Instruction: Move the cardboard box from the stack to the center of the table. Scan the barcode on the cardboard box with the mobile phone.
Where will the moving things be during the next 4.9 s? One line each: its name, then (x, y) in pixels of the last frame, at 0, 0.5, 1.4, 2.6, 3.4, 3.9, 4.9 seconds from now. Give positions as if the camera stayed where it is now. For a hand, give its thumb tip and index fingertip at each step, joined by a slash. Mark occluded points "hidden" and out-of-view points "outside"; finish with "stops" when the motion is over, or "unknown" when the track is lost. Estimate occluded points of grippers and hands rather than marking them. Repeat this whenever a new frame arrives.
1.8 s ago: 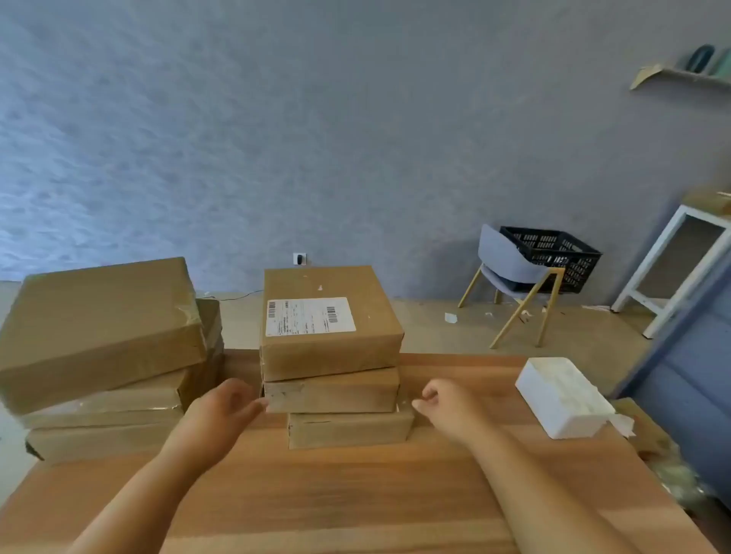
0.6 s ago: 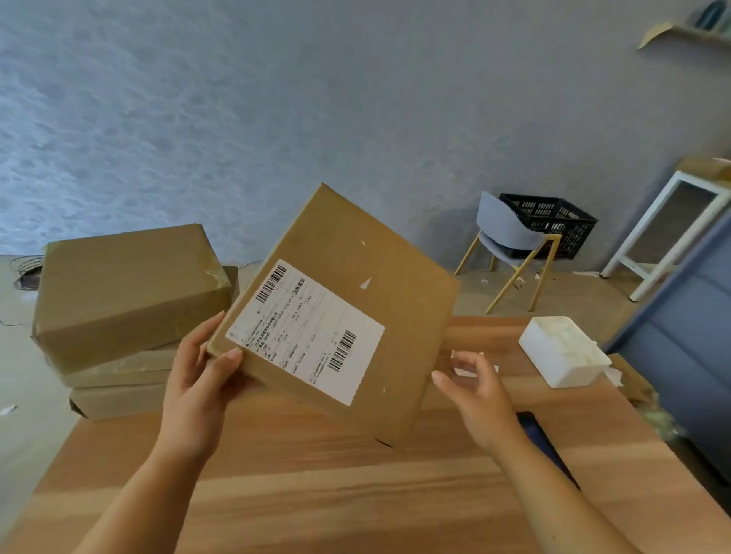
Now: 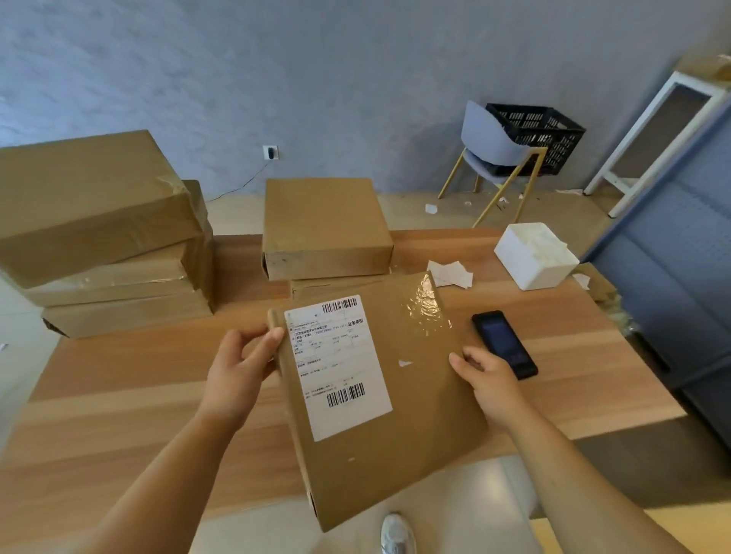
cardboard box with shipping label: (377, 394) (426, 389) (413, 373) stops
black mobile phone: (504, 344) (504, 344) (507, 341) (484, 355) (484, 366) (527, 380) (522, 382)
left hand: (279, 332)/(273, 331) (362, 387)/(350, 367) (453, 363)/(443, 339) (370, 403)/(353, 380) (371, 400)/(352, 382) (426, 373)/(417, 351) (432, 318)/(423, 302)
right hand: (449, 354)/(440, 357) (473, 367)/(481, 368) (497, 359)/(527, 338) (499, 384)/(489, 342) (499, 397)/(491, 358) (516, 389)/(535, 373) (484, 311)/(491, 311)

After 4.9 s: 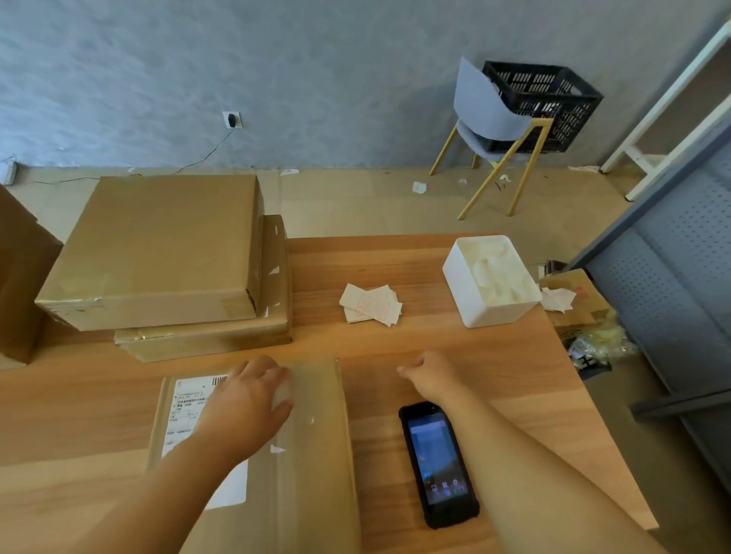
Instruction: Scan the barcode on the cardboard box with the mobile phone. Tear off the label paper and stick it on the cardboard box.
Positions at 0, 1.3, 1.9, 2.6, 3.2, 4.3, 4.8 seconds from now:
white sticker label with red print: hidden (370, 342) (339, 435) (301, 487) (231, 434) (335, 383) (477, 348)
label backing paper: hidden hidden hidden hidden hidden (265, 376) (351, 357)
left hand: (296, 393)/(294, 364) (308, 359)/(303, 349) (318, 417)/(320, 424) (237, 433)/(245, 453) (203, 415)/(209, 430) (209, 388)/(212, 395) (352, 343)/(356, 333)
right hand: (397, 365)/(415, 358) (387, 329)/(385, 326) (344, 389)/(347, 394) (285, 424)/(287, 426) (245, 391)/(260, 390) (368, 386)/(357, 389) (492, 343)/(486, 351)

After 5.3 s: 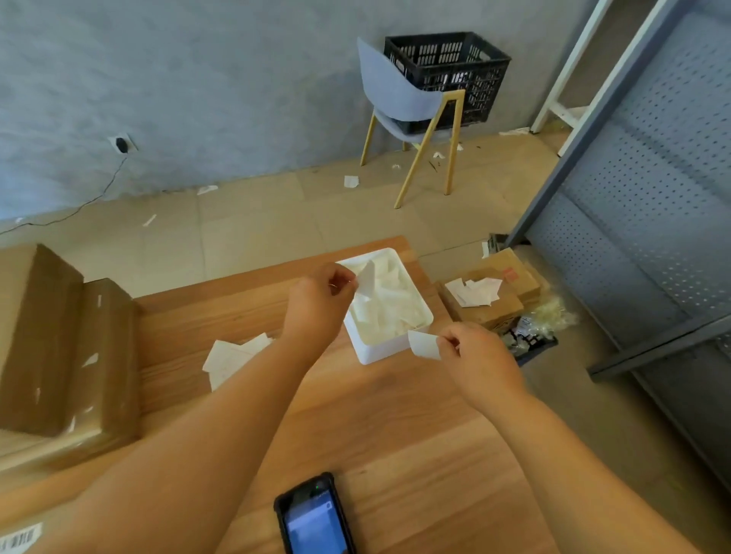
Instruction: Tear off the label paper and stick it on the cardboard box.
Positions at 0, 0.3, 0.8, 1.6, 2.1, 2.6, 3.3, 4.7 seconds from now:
cardboard box with shipping label: (29, 535) (29, 535) (29, 535) (29, 535) (29, 535) (29, 535) (29, 535) outside
white sticker label with red print: (425, 345) (436, 344) (385, 362) outside outside outside outside outside
label backing paper: (364, 281) (372, 268) (372, 268) hidden hidden hidden hidden hidden
left hand: (352, 282)/(354, 285) (350, 276)/(349, 279) (326, 364)/(323, 371) outside outside outside outside outside
right hand: (440, 336)/(439, 351) (451, 335)/(455, 350) (401, 369)/(393, 368) outside outside outside outside (137, 519)/(159, 518)

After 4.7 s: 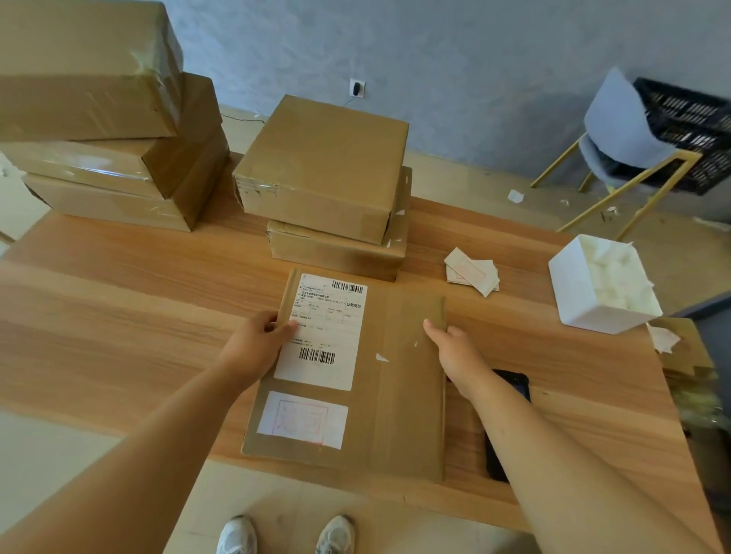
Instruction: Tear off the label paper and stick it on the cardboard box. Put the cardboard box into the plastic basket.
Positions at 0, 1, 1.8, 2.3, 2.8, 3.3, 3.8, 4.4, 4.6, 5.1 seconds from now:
cardboard box with shipping label: (356, 375) outside outside outside outside outside outside outside stops
left hand: (293, 319)/(296, 320) outside outside outside outside outside outside outside outside outside
right hand: (423, 318)/(416, 330) outside outside outside outside outside outside outside outside outside

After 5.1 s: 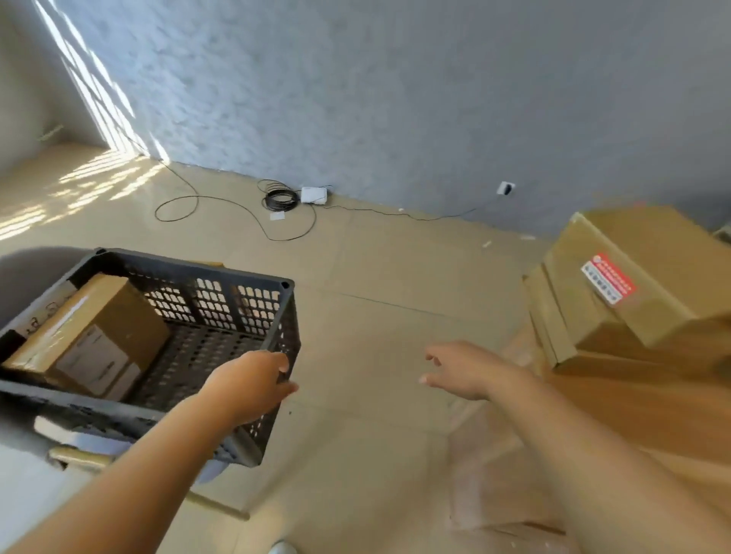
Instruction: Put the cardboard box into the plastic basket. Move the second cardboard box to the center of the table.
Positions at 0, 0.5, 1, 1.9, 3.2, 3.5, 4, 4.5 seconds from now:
left hand: (301, 377)/(290, 362) (617, 494)/(589, 464) outside outside outside outside outside outside
right hand: (417, 377)/(423, 353) outside outside outside outside outside outside outside

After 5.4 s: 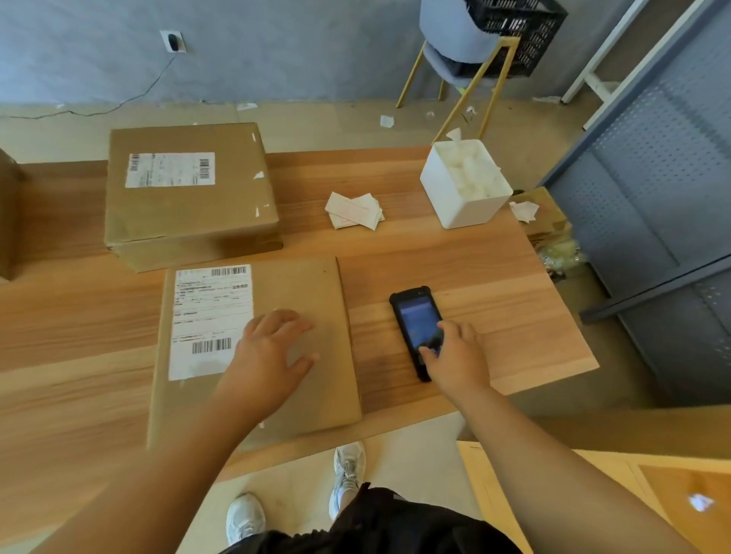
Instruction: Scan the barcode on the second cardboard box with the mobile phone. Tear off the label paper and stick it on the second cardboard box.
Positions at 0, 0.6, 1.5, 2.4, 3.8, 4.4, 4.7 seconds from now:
black mobile phone: (420, 330) (414, 320) (312, 357) (416, 341) (422, 312) stops
white sticker label with red print: hidden hidden hidden hidden (356, 212) (374, 197) (349, 233)
left hand: (312, 357)/(310, 324) (315, 364)/(311, 338) (185, 421)/(159, 386) (271, 348)/(268, 326) (320, 255)/(294, 254) (311, 267)/(294, 250) (299, 248)/(286, 239)
right hand: (422, 345)/(440, 323) (399, 345)/(436, 307) (323, 411)/(312, 352) (398, 363)/(425, 342) (366, 217)/(374, 223) (387, 202)/(389, 200) (364, 220)/(357, 211)

